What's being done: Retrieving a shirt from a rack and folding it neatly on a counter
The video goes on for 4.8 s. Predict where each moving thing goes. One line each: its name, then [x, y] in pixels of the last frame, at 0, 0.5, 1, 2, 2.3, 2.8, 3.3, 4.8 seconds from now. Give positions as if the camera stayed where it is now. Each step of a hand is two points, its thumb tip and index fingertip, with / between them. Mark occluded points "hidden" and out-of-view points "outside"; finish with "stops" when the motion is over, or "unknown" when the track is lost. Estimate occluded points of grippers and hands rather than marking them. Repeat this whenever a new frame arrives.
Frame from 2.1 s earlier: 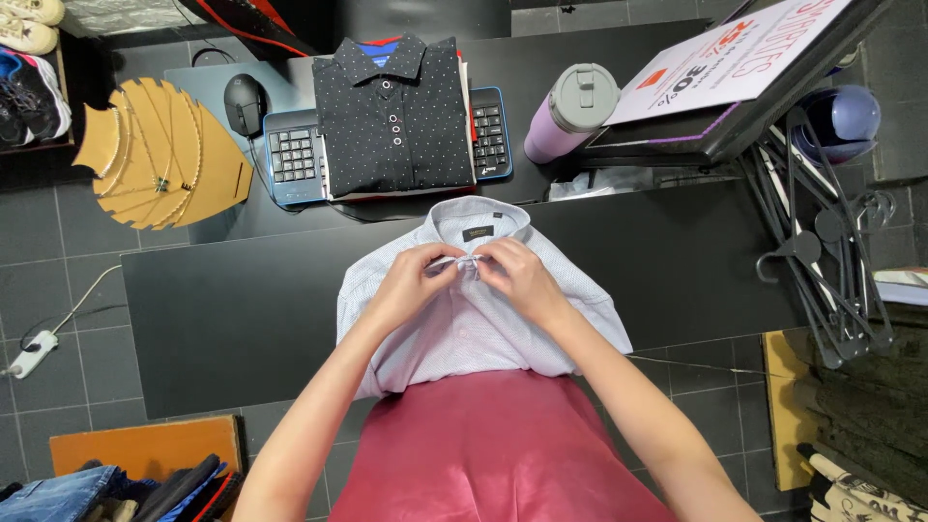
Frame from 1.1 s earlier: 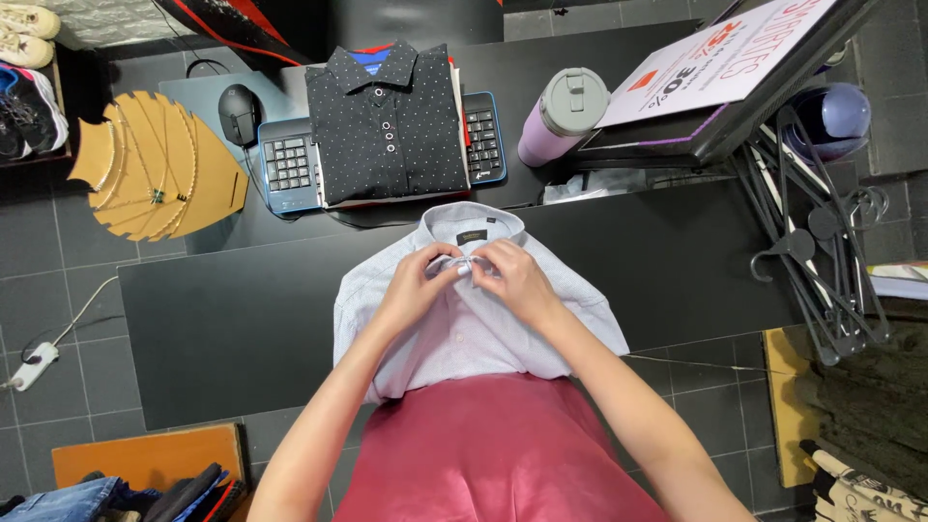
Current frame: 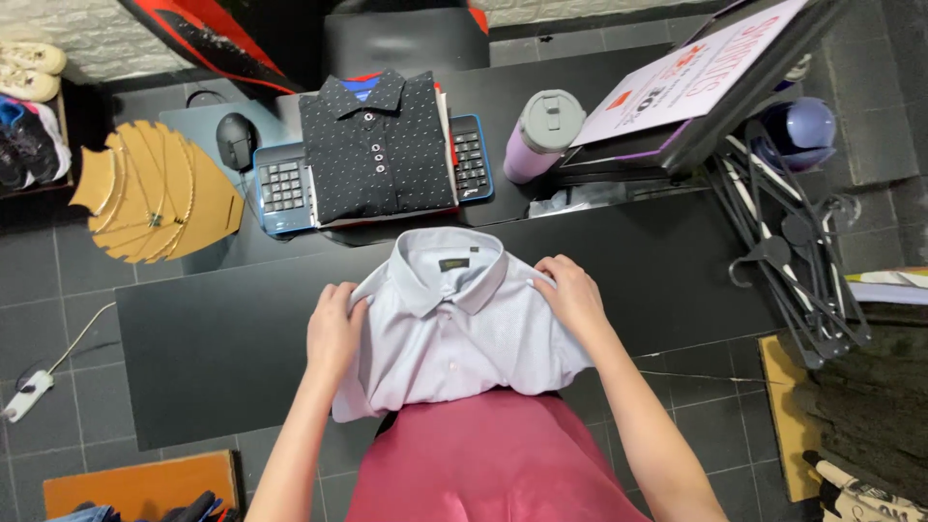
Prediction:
pale blue button-up shirt: [457, 341] [450, 372] [457, 439] outside outside outside outside [401, 298]
left hand: [366, 303]/[361, 294] [357, 322]/[363, 313] [357, 399]/[368, 391] [462, 463]/[478, 442] [465, 520]/[486, 496] unknown
right hand: [533, 285]/[535, 276] [572, 324]/[566, 319] [591, 500]/[592, 482] outside outside unknown

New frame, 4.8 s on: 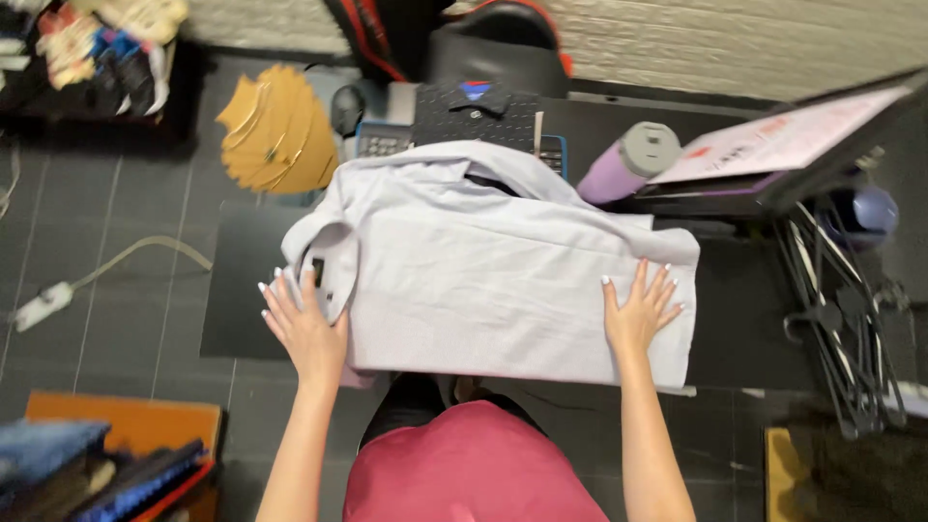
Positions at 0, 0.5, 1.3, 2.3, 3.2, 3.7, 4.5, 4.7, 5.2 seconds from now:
pale blue button-up shirt: [486, 276] [462, 273] [449, 257] [463, 281] [456, 276] [454, 279] [449, 295] [452, 298] [454, 313]
left hand: [345, 312]/[306, 275] [276, 308]/[265, 304] [246, 334]/[220, 320] [334, 243]/[319, 210] [323, 305]/[301, 274] [271, 358]/[252, 353] [318, 414]/[314, 405] [347, 442]/[330, 428] [360, 492]/[351, 485]
right hand: [605, 281]/[643, 260] [556, 255]/[569, 234] [272, 218]/[260, 209] [608, 244]/[636, 226] [606, 312]/[633, 289] [648, 356]/[653, 345] [629, 402]/[640, 392] [622, 412]/[632, 402] [626, 436]/[630, 424]

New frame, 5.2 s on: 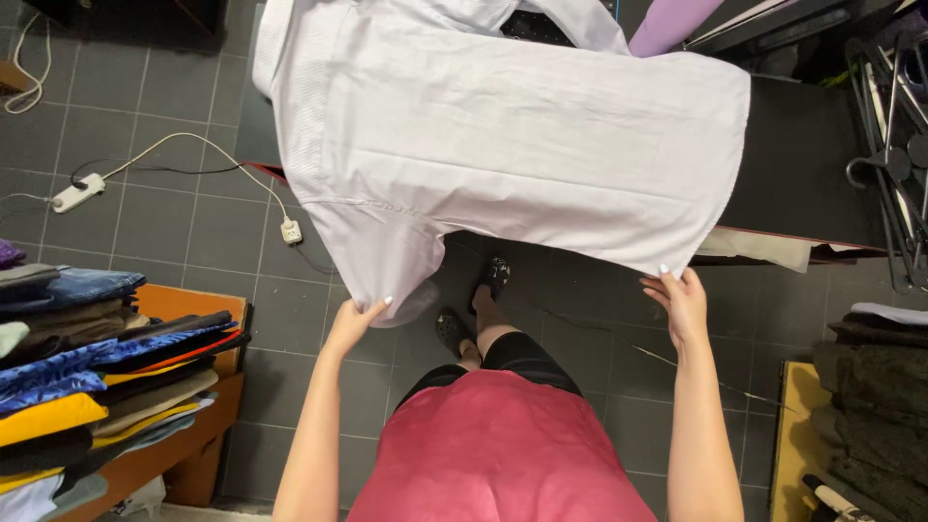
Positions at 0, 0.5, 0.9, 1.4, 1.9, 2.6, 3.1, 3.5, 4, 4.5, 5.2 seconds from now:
pale blue button-up shirt: [493, 130] [490, 140] [499, 76] [499, 75] [491, 78] [501, 44] [484, 40] [474, 4] [493, 37] [494, 77] [495, 73]
left hand: [387, 304]/[378, 304] [340, 250]/[327, 240] [311, 101]/[308, 101] [353, 38]/[343, 54] [361, 158]/[319, 149] [370, 116]/[326, 74] [310, 76]/[301, 69] [387, 75]/[388, 59] [413, 46]/[430, 52] [431, 82]/[433, 108] [436, 87]/[446, 101]
right hand: [662, 267]/[666, 260] [718, 247]/[723, 242] [745, 162]/[748, 156] [708, 119]/[725, 111] [525, 155]/[521, 138] [457, 56]/[443, 30] outside outside [579, 30]/[554, 1] [665, 110]/[706, 80] [716, 85]/[720, 85]

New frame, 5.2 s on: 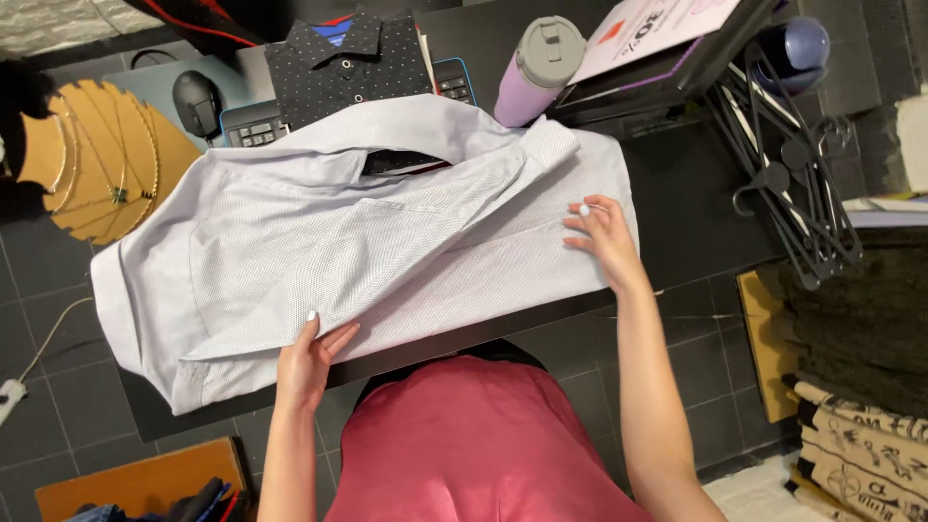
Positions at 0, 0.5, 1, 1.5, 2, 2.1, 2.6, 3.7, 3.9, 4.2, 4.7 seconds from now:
pale blue button-up shirt: [370, 254] [376, 253] [383, 263] [378, 251] [376, 254] [375, 251] [375, 251] [393, 271] [394, 277] stops
left hand: [316, 317]/[333, 312] [322, 329]/[336, 326] [285, 339]/[293, 324] [253, 357]/[236, 362] [230, 380]/[211, 390] [209, 411]/[193, 419] [418, 285]/[393, 248] [311, 337]/[263, 321] [318, 352]/[269, 334] [302, 350]/[243, 331] [302, 345]/[246, 330]
right hand: [586, 210]/[590, 200] [550, 157]/[564, 156] [630, 210]/[624, 183] [629, 225]/[631, 205] [638, 236]/[659, 214] [646, 233]/[665, 213] [449, 277]/[442, 237] [538, 261]/[540, 223] [543, 273]/[546, 234] [541, 264]/[553, 216] [541, 270]/[548, 224]

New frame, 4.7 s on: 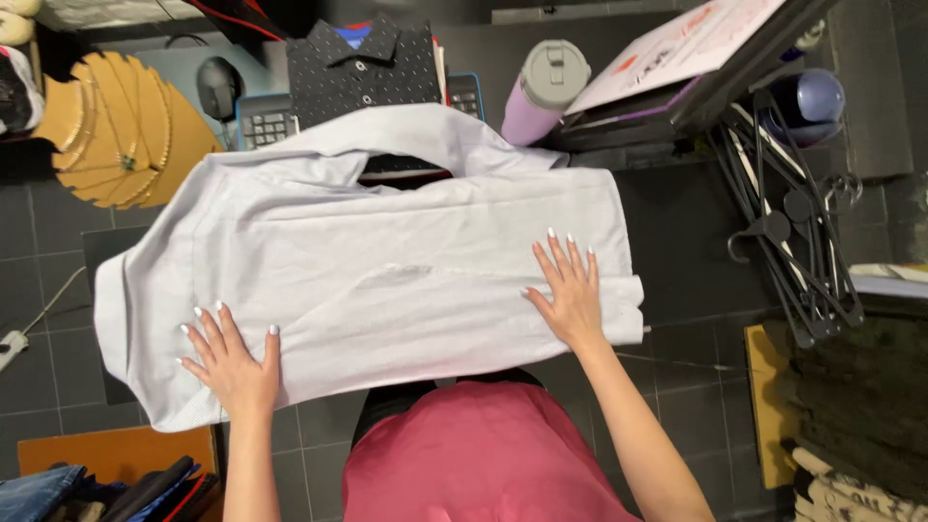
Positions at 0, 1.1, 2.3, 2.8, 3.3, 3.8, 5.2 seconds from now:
pale blue button-up shirt: [377, 283] [370, 270] [366, 236] [385, 276] [369, 282] [370, 286] [387, 302]
left hand: [274, 333]/[223, 310] [273, 182]/[261, 153] [172, 156]/[186, 159] [213, 299]/[223, 285] [246, 308]/[230, 292] [377, 182]/[371, 173] [188, 315]/[142, 322]
right hand: [520, 291]/[533, 247] [447, 167]/[442, 163] [560, 156]/[542, 148] [597, 254]/[577, 243] [613, 276]/[586, 258] [535, 258]/[522, 247] [577, 301]/[588, 290]

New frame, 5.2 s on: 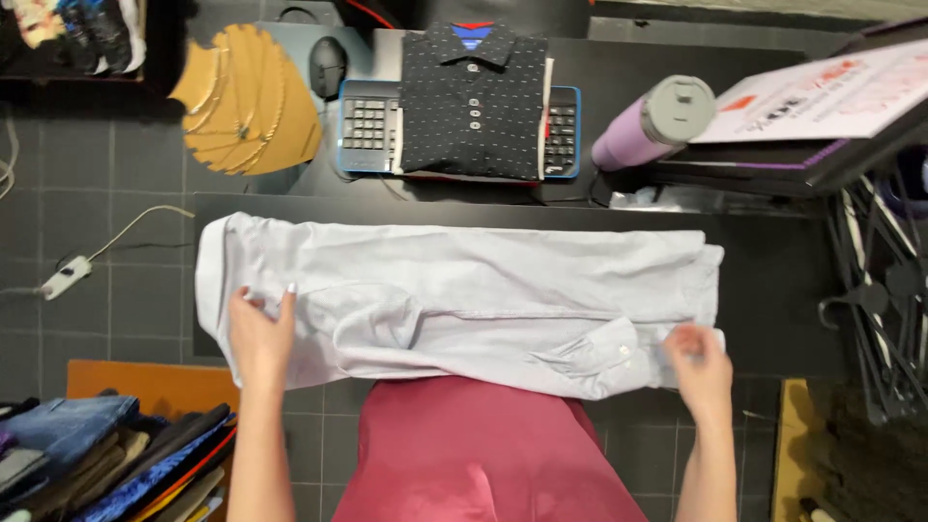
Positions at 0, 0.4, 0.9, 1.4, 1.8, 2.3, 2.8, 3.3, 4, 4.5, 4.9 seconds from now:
pale blue button-up shirt: [464, 304] [454, 301] [454, 292] [454, 296] [456, 301] [454, 297] [452, 293] [456, 291] [459, 292] [459, 273] [454, 274]
left hand: [291, 291]/[247, 288] [281, 280]/[277, 299] [257, 236]/[267, 229] [291, 230]/[273, 224] [282, 261]/[266, 256] [262, 225]/[252, 228] [262, 212]/[244, 217] [353, 251]/[319, 217] [365, 287]/[343, 250] [371, 271]/[346, 233] [441, 341]/[431, 331]
right hand: [665, 342]/[677, 332] [662, 293]/[690, 290] [696, 277]/[709, 273] [679, 264]/[699, 267] [691, 273]/[708, 269] [690, 249]/[701, 254] [703, 252]/[704, 252] [613, 263]/[650, 237] [590, 301]/[619, 265] [591, 284]/[625, 244] [584, 366]/[580, 308]

